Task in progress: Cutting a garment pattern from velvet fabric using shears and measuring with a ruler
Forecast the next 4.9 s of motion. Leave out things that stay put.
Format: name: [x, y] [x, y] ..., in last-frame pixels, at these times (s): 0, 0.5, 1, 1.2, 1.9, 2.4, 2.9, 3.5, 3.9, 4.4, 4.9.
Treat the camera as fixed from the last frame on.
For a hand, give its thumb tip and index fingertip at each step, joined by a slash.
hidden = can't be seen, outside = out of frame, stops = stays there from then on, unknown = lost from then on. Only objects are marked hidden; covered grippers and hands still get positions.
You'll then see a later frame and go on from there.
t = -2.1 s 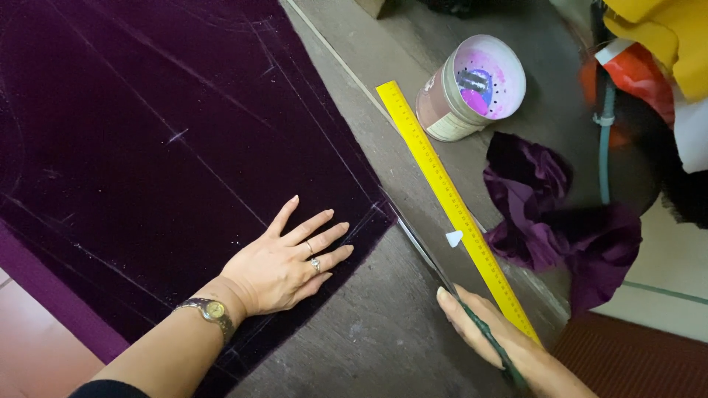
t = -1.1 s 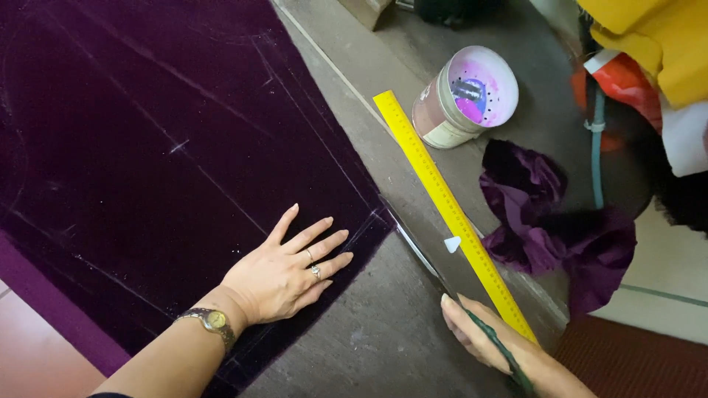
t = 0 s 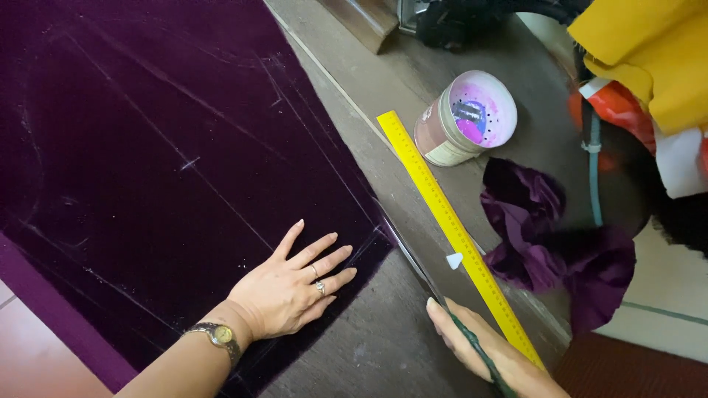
green-handled tailor's shears: [438, 295] [436, 291] [424, 274] [424, 274] [410, 252] [405, 247] [393, 237] [378, 214] [375, 209] [363, 195] [350, 174]
right hand: [428, 302]/[444, 332] [427, 298]/[449, 332] [412, 274]/[432, 305] [410, 276]/[436, 304] [397, 255]/[415, 286] [395, 250]/[416, 282] [382, 240]/[409, 267] [365, 215]/[388, 249] [364, 211]/[381, 248] [346, 192]/[373, 230] [332, 166]/[357, 205]

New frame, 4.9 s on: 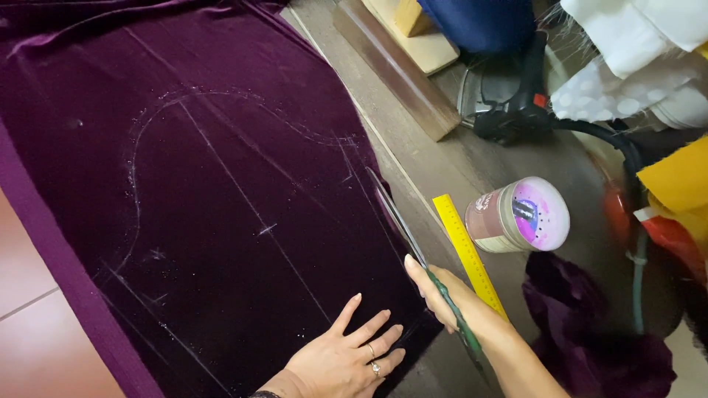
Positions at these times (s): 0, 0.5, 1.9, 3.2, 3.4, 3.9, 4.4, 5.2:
green-handled tailor's shears: [423, 263] [419, 251] [402, 221] outside outside outside outside outside
left hand: [384, 386]/[402, 357] [386, 378]/[402, 355] [384, 365]/[404, 353] outside outside outside outside outside
right hand: [407, 254]/[425, 293] [406, 248]/[418, 290] [383, 212]/[396, 242] outside outside outside outside outside

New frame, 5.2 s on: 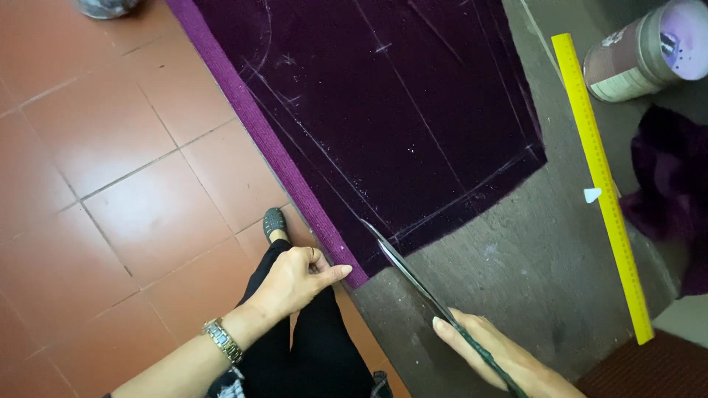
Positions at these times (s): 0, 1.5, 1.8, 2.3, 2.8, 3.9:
green-handled tailor's shears: [439, 307] [404, 271] [403, 266] [400, 259] [397, 258] [370, 225]
left hand: [350, 269]/[323, 283] [349, 271]/[321, 287] [329, 257]/[307, 263] [269, 208]/[281, 177] [266, 204]/[289, 173] [264, 202]/[282, 176]
right hand: [434, 320]/[454, 343] [390, 280]/[420, 300] [405, 302]/[404, 284] [388, 273]/[378, 286] [387, 270]/[382, 275] [354, 238]/[376, 260]

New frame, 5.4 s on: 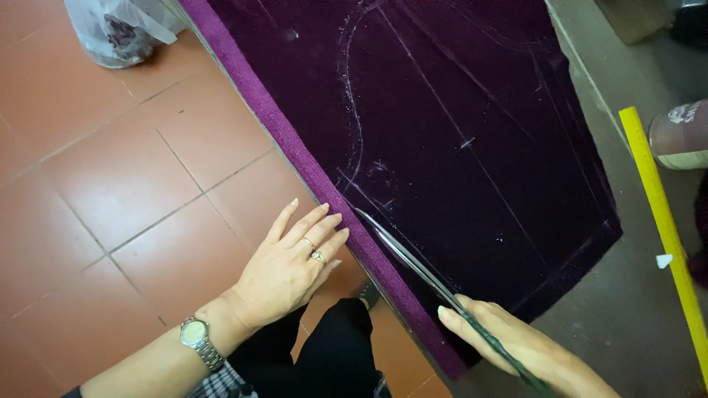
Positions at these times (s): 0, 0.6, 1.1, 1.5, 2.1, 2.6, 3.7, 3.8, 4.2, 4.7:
green-handled tailor's shears: [449, 297] [438, 286] [433, 282] [427, 275] [490, 299] [407, 303] [246, 291] [236, 289] [228, 289] [259, 262]
left hand: [341, 260]/[346, 233] [327, 241]/[332, 212] [324, 237]/[327, 212] [323, 236]/[325, 211] [308, 179]/[317, 170] [297, 166]/[304, 157] [313, 158]/[308, 154] [313, 156]/[309, 151] [318, 155]/[313, 150] [302, 149]/[327, 153]
right hand: [437, 313]/[466, 335] [427, 301]/[446, 326] [421, 299]/[450, 322] [410, 284]/[443, 308] [476, 325]/[486, 335] [392, 310]/[394, 333] [233, 314]/[192, 300] [223, 308]/[187, 293] [212, 312]/[170, 297] [230, 274]/[216, 256]

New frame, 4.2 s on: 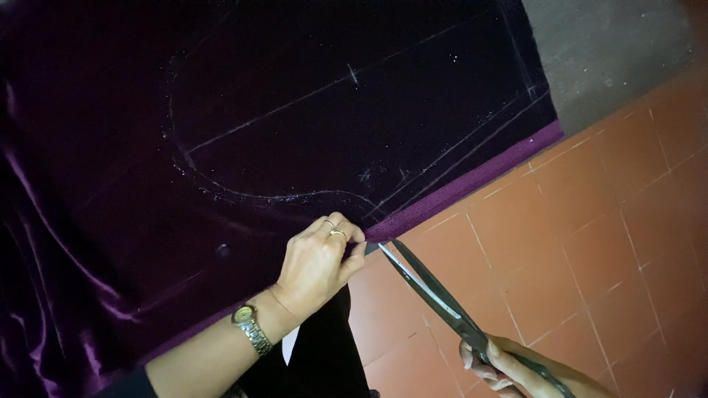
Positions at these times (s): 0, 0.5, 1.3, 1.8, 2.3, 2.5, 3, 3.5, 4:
green-handled tailor's shears: [467, 328] [452, 304] [463, 294] [466, 291] [454, 277] [456, 273] [465, 264] [468, 262] [457, 242]
left hand: [358, 239]/[355, 244] [359, 258]/[363, 233] [329, 264]/[339, 244] [327, 265]/[337, 245] [320, 266]/[332, 240] [317, 271]/[331, 245] [321, 271]/[333, 243] [317, 268]/[332, 246] [322, 278]/[333, 247]
right hand: [490, 347]/[468, 374] [466, 333]/[442, 338] [465, 317]/[454, 322] [459, 303]/[484, 323] [477, 339]/[440, 288] [464, 293]/[447, 295] [468, 279]/[476, 301] [513, 289]/[483, 280] [453, 258]/[477, 270]

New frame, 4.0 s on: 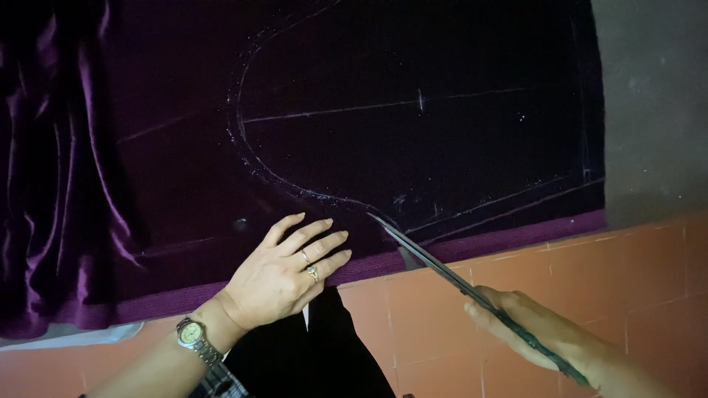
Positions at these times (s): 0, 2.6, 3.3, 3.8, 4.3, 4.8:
green-handled tailor's shears: [470, 292] hidden [518, 251] [489, 258] [475, 251] [465, 248]
left hand: [328, 280]/[351, 253] [533, 146]/[543, 120] [370, 251]/[362, 256] [379, 273]/[362, 265] [318, 257]/[309, 227] [326, 257]/[305, 206]

